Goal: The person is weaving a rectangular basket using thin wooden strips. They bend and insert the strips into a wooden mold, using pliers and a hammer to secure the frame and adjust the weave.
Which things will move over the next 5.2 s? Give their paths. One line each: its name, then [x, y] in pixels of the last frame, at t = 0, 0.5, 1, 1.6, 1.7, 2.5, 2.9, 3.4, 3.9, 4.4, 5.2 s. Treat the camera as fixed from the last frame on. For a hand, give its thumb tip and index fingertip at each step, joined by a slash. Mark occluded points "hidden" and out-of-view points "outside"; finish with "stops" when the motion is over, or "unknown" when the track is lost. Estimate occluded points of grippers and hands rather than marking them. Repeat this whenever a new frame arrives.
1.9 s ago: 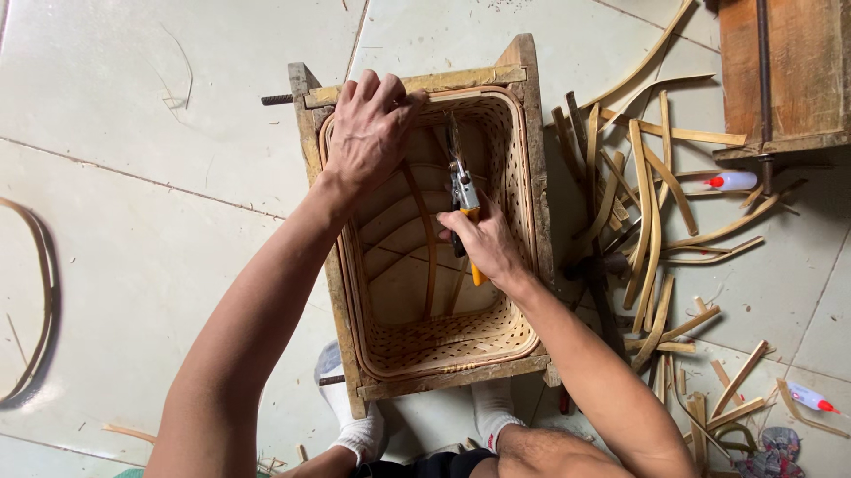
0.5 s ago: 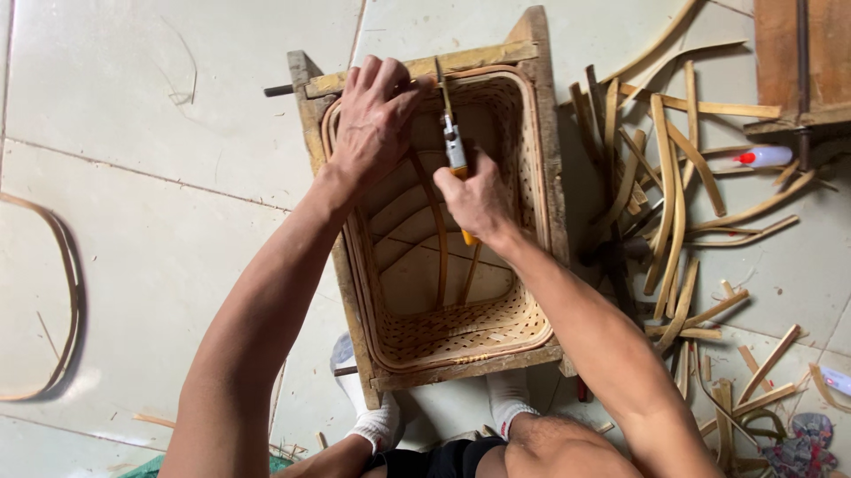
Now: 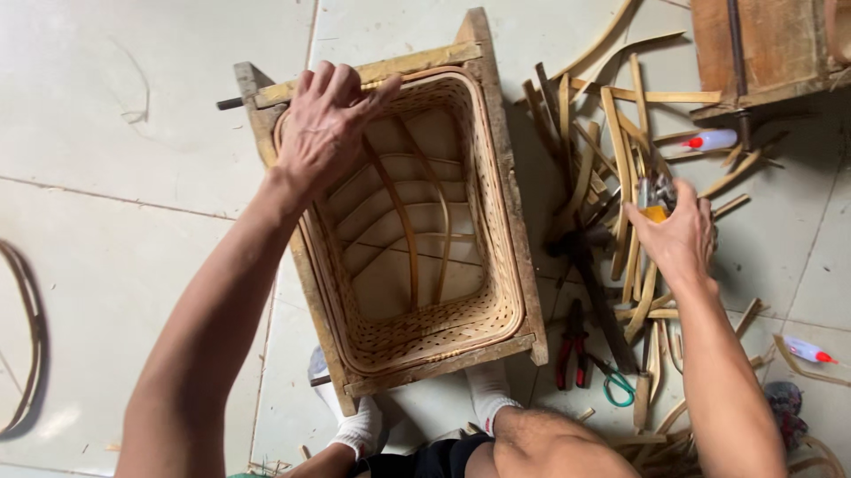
hammer with dark wooden handle: [592, 281] [592, 281] [592, 281] [592, 281] [592, 281] [592, 281] [592, 281] [592, 281] [592, 281] [592, 281] [649, 313]
bent wooden rim hoop: [404, 220] [397, 223] [396, 228] [398, 216] [399, 214] [401, 223] [396, 218] [388, 218] [386, 217] [387, 215] [379, 221]
left hand: [337, 102]/[396, 76] [388, 110]/[383, 100] [381, 124]/[368, 99] [388, 126]/[387, 108] [388, 128]/[389, 110] [389, 130]/[393, 113] [391, 114]/[397, 104] [369, 108]/[370, 113] [365, 113]/[362, 126] [366, 118]/[364, 114] [359, 116]/[355, 122]
right hand: [626, 206]/[674, 183] [547, 159]/[550, 149] [388, 104]/[400, 110] [400, 100]/[404, 104] [401, 101]/[404, 103] [400, 104]/[400, 108] [485, 196]/[503, 150] [515, 286]/[518, 264] [515, 322]/[518, 308] [561, 255]/[558, 239] [618, 297]/[611, 282]

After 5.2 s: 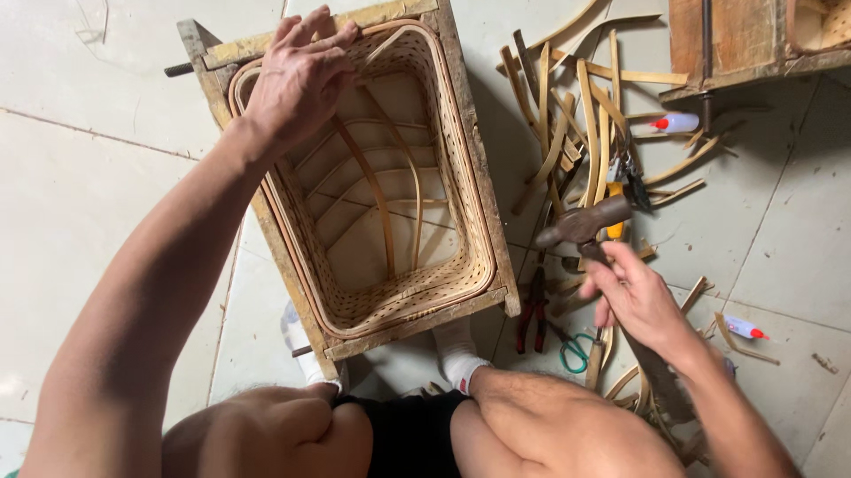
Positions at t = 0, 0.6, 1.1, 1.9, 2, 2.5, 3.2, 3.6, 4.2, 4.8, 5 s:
yellow-handled pruning shears: [621, 183] [621, 183] [621, 183] [621, 183] [621, 183] [621, 183] [621, 183] [621, 183] [626, 192] [441, 143] [400, 139]
hammer with dark wooden handle: [614, 285] [549, 277] [439, 287] [613, 209] [596, 219] [556, 215] [546, 212] stops
bent wooden rim hoop: [363, 183] [359, 192] [372, 183] [385, 196] [384, 196] [388, 198] [395, 201] [400, 188] [408, 192] [396, 190] [392, 188]
left hand: [350, 72]/[345, 78] [349, 72]/[354, 70] [359, 79]/[358, 72] [366, 77]/[369, 69] [364, 81]/[370, 69] [366, 87]/[363, 79] [372, 92]/[367, 78] [382, 87]/[378, 78] [376, 77]/[383, 65] [358, 65]/[364, 57] [353, 66]/[359, 52]
right hand: [588, 270]/[582, 257] [489, 279]/[491, 256] [405, 296]/[396, 270] [582, 200]/[583, 204] [572, 200]/[576, 199] [544, 216]/[555, 192] [384, 65]/[387, 91] [387, 59]/[384, 79] [603, 205]/[649, 178] [430, 173]/[426, 160] [387, 165]/[391, 172]

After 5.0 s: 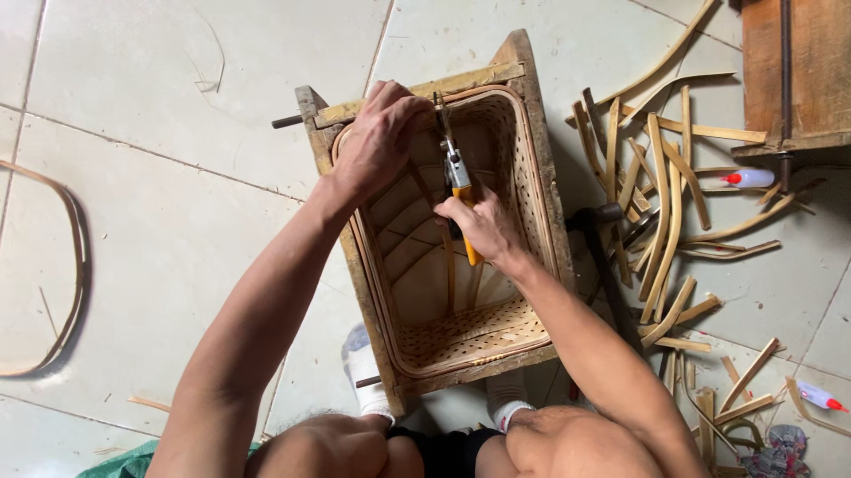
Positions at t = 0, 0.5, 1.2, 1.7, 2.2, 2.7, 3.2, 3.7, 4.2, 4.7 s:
yellow-handled pruning shears: [459, 183] [461, 178] [698, 253] [684, 254] stops
left hand: [422, 117]/[429, 104] [430, 123]/[435, 109] [438, 120]/[439, 111] [427, 130]/[419, 107] [428, 132]/[431, 113] [429, 136]/[434, 122] [427, 137]/[429, 126] [431, 139]/[433, 124] [430, 136]/[431, 129] [430, 130]/[429, 128]
right hand: [444, 207]/[446, 212] [448, 204]/[453, 192] [670, 260]/[722, 249] [452, 118]/[450, 140] [437, 113]/[446, 109] [441, 115]/[452, 115] [437, 113]/[447, 117] [451, 133]/[449, 139] [497, 115]/[509, 81] [504, 119]/[493, 86]

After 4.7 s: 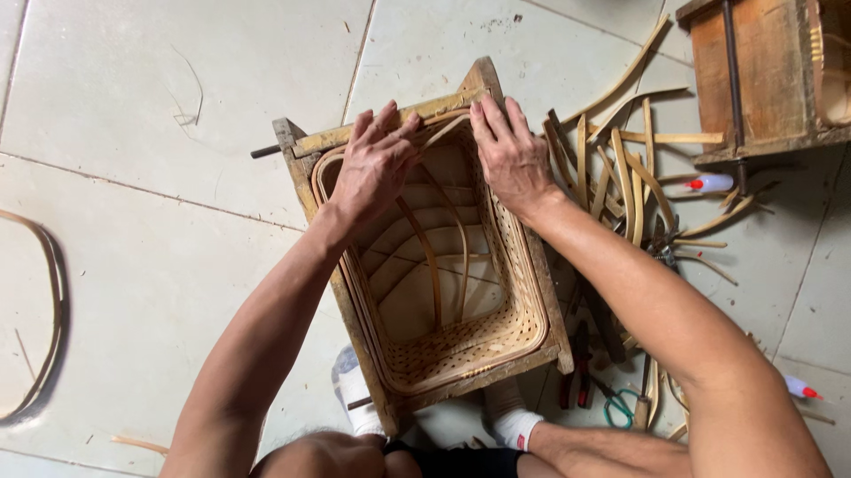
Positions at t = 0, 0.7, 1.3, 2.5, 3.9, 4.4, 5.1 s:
bent wooden rim hoop: [429, 252] [433, 252] [435, 250] [438, 246] [446, 243] [440, 243] [439, 252]
left hand: [419, 150]/[418, 148] [417, 153]/[419, 141] [417, 156]/[417, 148] [412, 145]/[412, 144] [418, 142]/[430, 118] [416, 140]/[426, 120] [417, 144]/[414, 115]
right hand: [488, 138]/[477, 108] [344, 273]/[356, 259] [345, 252]/[339, 243] [352, 251]/[338, 241] [518, 195]/[491, 179] [516, 192]/[486, 173] [614, 168]/[623, 164]

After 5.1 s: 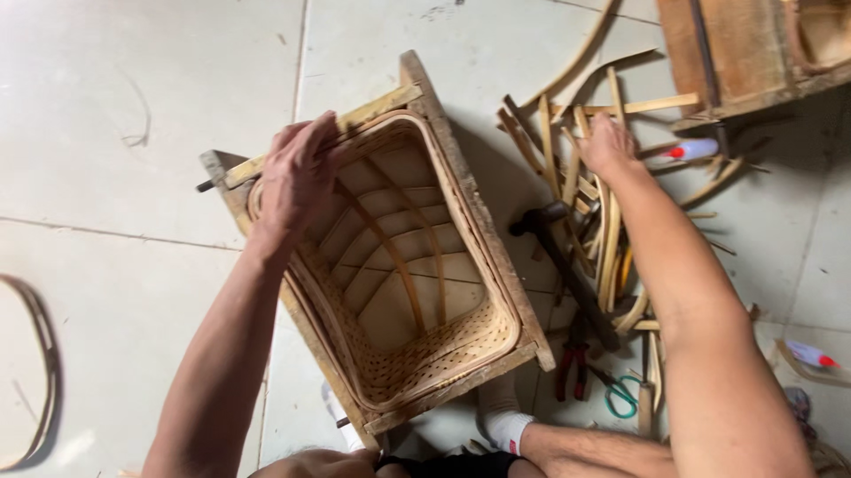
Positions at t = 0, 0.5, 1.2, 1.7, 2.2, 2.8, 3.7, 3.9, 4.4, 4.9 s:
hammer with dark wooden handle: [561, 264] [561, 264] [561, 264] [561, 264] [561, 264] [561, 264] [616, 265] [628, 295] [214, 397] [120, 345]
wooden mold with woven basket: [383, 259] [383, 259] [383, 259] [383, 259] [383, 259] [409, 269] [368, 275] [365, 276] [350, 263] [336, 269]
bent wooden rim hoop: [384, 256] [371, 248] [367, 242] [367, 253] [373, 247] [406, 263] [368, 269] [366, 270] [357, 256] [350, 262]
long curved wooden strip: [602, 193] [568, 234] [452, 226] [436, 241] [442, 238] [313, 205] stops
left hand: [342, 150]/[333, 121] [332, 138]/[338, 124] [328, 139]/[336, 123] [324, 151]/[326, 116] [314, 153]/[341, 123] [318, 194]/[275, 203] [239, 322]/[214, 335] [244, 323]/[216, 337] [234, 301]/[204, 309] [231, 295]/[190, 287]
right hand: [581, 142]/[591, 136] [578, 72]/[571, 81] [402, 133]/[395, 104] [354, 166]/[346, 142] [350, 172]/[347, 146] [513, 372]/[519, 358] [595, 233]/[603, 224] [626, 213]/[604, 230] [276, 289]/[258, 320] [221, 274]/[231, 265]

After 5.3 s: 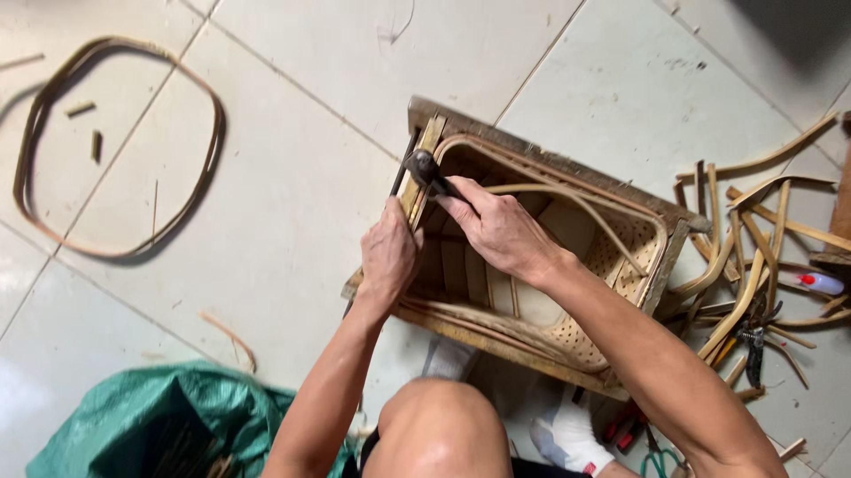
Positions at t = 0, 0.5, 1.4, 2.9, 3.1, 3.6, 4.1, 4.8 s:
hammer with dark wooden handle: [472, 210] [505, 168] [706, 353] [652, 352] [693, 370] [649, 354] [689, 396] [654, 428]
wooden mold with woven basket: [529, 255] [524, 253] [506, 247] [539, 264] stops
bent wooden rim hoop: [532, 252] [526, 251] [492, 244] [508, 251] [510, 252] [492, 252] stops
left hand: [419, 227]/[400, 214] [420, 216]/[401, 200] [469, 322]/[485, 272] [491, 357]/[507, 328] [489, 357]/[507, 326] [543, 364]/[539, 349] [547, 357]/[542, 350] [547, 357]/[542, 340]
right hand: [453, 200]/[445, 188] [486, 161]/[475, 151] [667, 354]/[658, 324] [634, 338]/[655, 322] [594, 362]/[612, 336] [633, 338]/[642, 320] [673, 370]/[661, 371] [610, 408]/[615, 376]

